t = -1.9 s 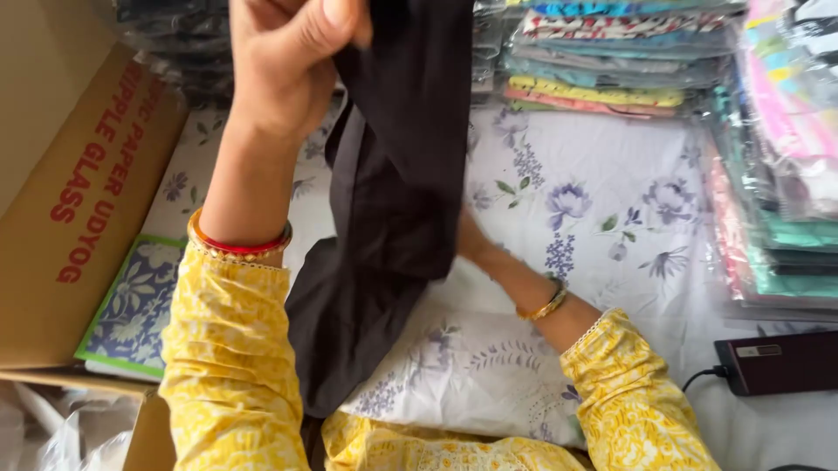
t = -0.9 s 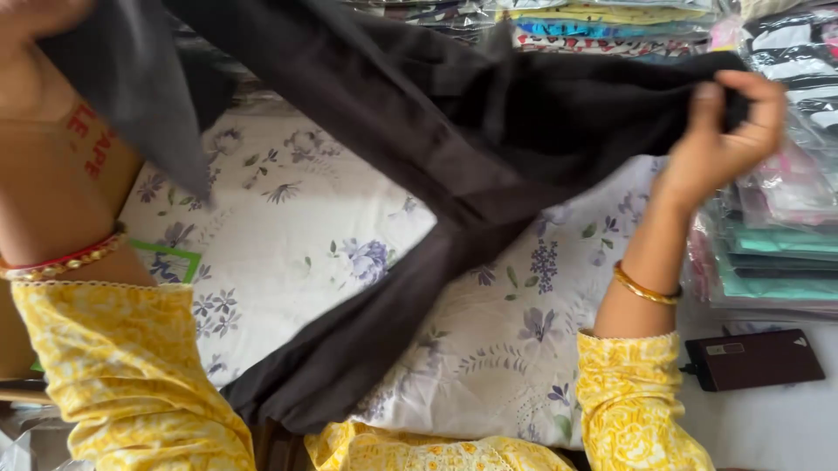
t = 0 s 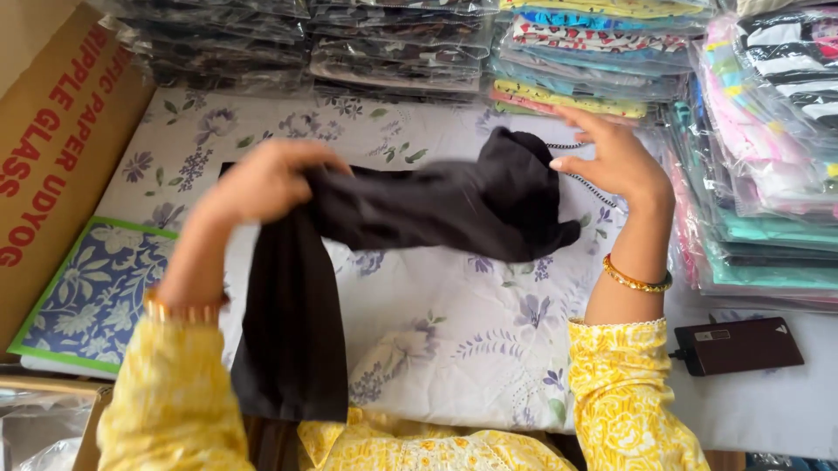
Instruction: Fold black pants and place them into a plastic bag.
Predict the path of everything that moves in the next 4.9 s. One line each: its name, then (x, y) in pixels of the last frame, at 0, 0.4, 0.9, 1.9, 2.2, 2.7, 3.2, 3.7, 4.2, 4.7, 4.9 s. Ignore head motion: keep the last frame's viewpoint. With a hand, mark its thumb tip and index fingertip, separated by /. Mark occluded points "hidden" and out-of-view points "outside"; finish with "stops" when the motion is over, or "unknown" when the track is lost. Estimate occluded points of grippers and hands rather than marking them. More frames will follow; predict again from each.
black pants: (399, 212) (390, 178) (417, 152) (418, 162) (404, 184) (411, 184) (415, 176) (415, 174) (411, 171) (396, 174) (396, 177)
left hand: (306, 197)/(344, 172) (353, 170)/(339, 126) (340, 189)/(311, 126) (254, 158)/(232, 102) (381, 199)/(385, 158) (389, 199)/(393, 162) (366, 167)/(371, 157) (615, 199)/(606, 173) (626, 181)/(607, 177) (604, 153)/(602, 158) (594, 147)/(590, 156)
right hand: (556, 163)/(561, 100) (469, 247)/(464, 208) (647, 121)/(642, 109) (671, 81)/(708, 36) (590, 182)/(603, 142) (581, 202)/(593, 155) (630, 158)/(644, 135) (645, 153)/(666, 93) (644, 153)/(646, 98) (615, 179)/(621, 140) (621, 200)/(614, 175)

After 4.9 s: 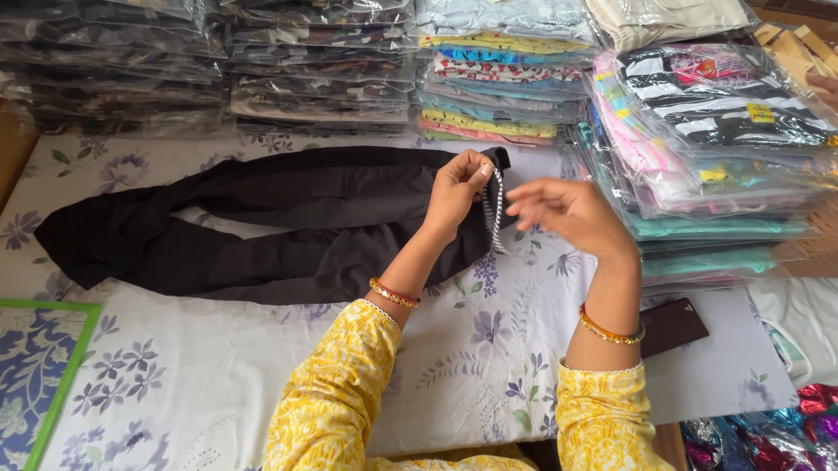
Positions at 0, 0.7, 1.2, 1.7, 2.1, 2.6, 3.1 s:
black pants: (308, 212) (305, 211) (305, 213) (313, 198) (312, 210) (315, 208) (343, 220)
left hand: (492, 166)/(490, 173) (503, 193)/(494, 174) (495, 183)/(487, 150) (421, 189)/(420, 179) (505, 164)/(497, 148) (511, 173)/(508, 163) (417, 187)/(425, 168)
right hand: (521, 211)/(512, 189) (514, 194)/(504, 150) (519, 186)/(514, 151) (532, 178)/(535, 154) (528, 188)/(532, 166) (519, 187)/(529, 165) (586, 151)/(601, 127)

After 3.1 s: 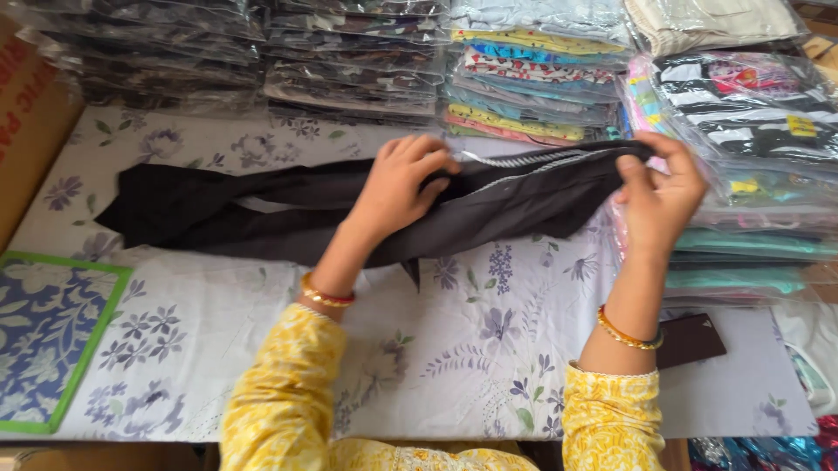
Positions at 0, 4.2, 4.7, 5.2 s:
black pants: (367, 209) (342, 243) (371, 229) (386, 221)
left hand: (441, 184)/(451, 165) outside (190, 195)/(179, 185) (193, 206)/(182, 192)
right hand: (614, 162)/(632, 138) (702, 165)/(694, 176) (550, 172)/(559, 159) (556, 196)/(580, 163)

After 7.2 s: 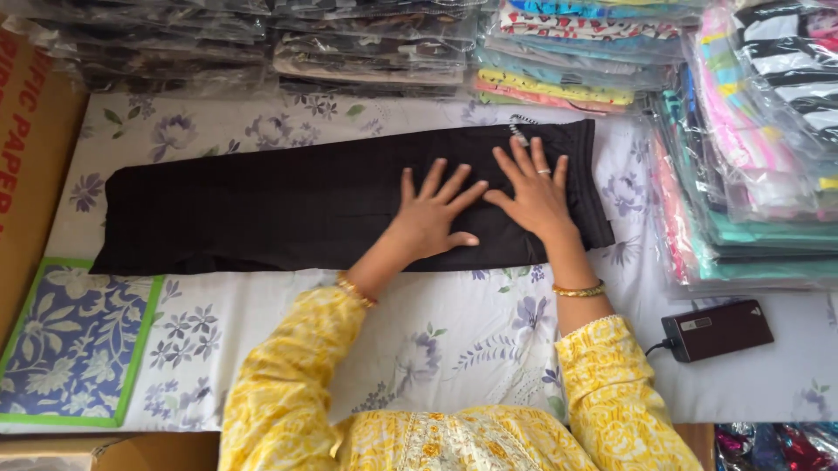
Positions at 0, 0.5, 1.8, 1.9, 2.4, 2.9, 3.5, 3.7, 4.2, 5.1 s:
black pants: (354, 203) (354, 203) (362, 207) (362, 207) (360, 211) (365, 207) (387, 199) (393, 209) (424, 198) (454, 200)
left hand: (472, 245)/(479, 187) (169, 217)/(123, 189) (118, 229)/(85, 225) (113, 232)/(85, 230) (71, 233)/(63, 230) (80, 243)/(69, 233) (137, 228)/(90, 227) (150, 207)/(131, 195) (459, 241)/(455, 220) (456, 285)/(443, 240)
right hand: (489, 199)/(495, 150) (490, 194)/(504, 150) (399, 277)/(395, 262) (402, 280)/(397, 266) (409, 263)/(409, 264) (411, 267)/(414, 268) (390, 309)/(373, 274) (389, 302)/(377, 274) (457, 193)/(453, 166) (538, 190)/(535, 174)

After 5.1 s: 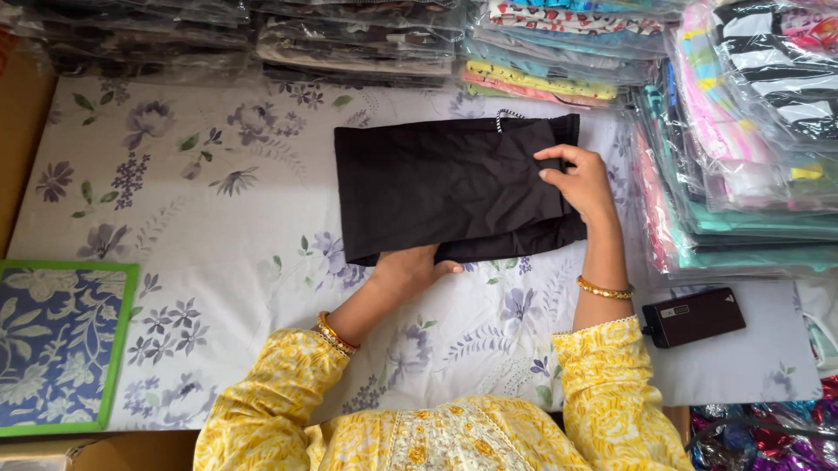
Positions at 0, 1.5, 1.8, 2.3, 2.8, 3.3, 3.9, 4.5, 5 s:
black pants: (456, 187) (464, 188) (464, 188) (464, 188) (459, 177) (469, 174) stops
left hand: (461, 272)/(445, 227) (443, 206)/(432, 160) (442, 207)/(432, 162) (443, 204)/(436, 159) (504, 142)/(499, 112) (527, 125)/(519, 124) (538, 117)/(507, 136) (507, 170)/(512, 127) (462, 215)/(471, 183)
right hand: (539, 176)/(536, 160) (493, 176)/(514, 136) (467, 189)/(484, 149) (538, 167)/(560, 144) (544, 153)/(575, 128) (546, 154)/(548, 142) (548, 156)/(546, 149) (549, 151)/(565, 135) (554, 173)/(573, 123)

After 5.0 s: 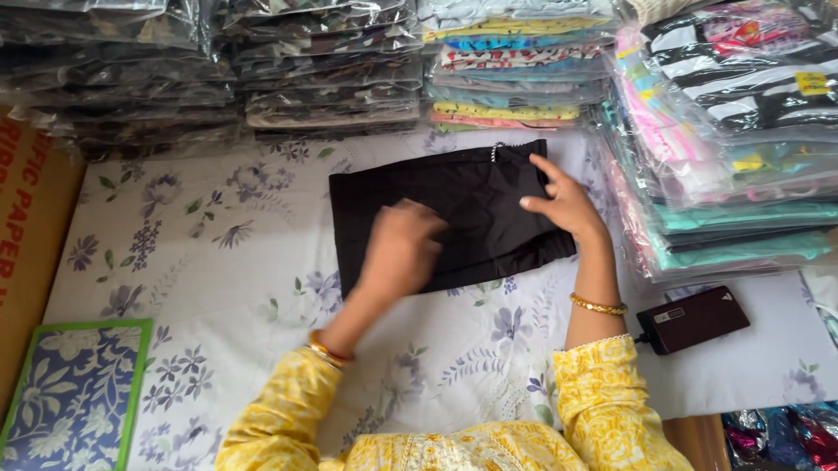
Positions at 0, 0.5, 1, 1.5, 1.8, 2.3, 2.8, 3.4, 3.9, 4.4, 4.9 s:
black pants: (448, 216) (441, 217) (430, 217) (428, 212) (428, 212) (428, 212) (428, 212) (435, 209) (473, 200) (493, 202) (487, 208)
left hand: (435, 252)/(438, 222) (465, 266)/(443, 236) (396, 272)/(379, 242) (424, 227)/(426, 214) (410, 226)/(397, 188) (373, 235)/(355, 197) (372, 236)/(352, 198) (349, 246)/(311, 195) (431, 197)/(422, 167) (503, 187)/(511, 177) (513, 238)/(519, 197)
right hand: (520, 204)/(532, 157) (524, 195)/(521, 170) (514, 217)/(507, 193) (444, 198)/(439, 171) (461, 200)/(471, 165) (473, 197)/(486, 164) (408, 255)/(402, 213) (422, 255)/(417, 217) (486, 192)/(480, 187) (525, 189)/(530, 171) (529, 195)/(542, 174)

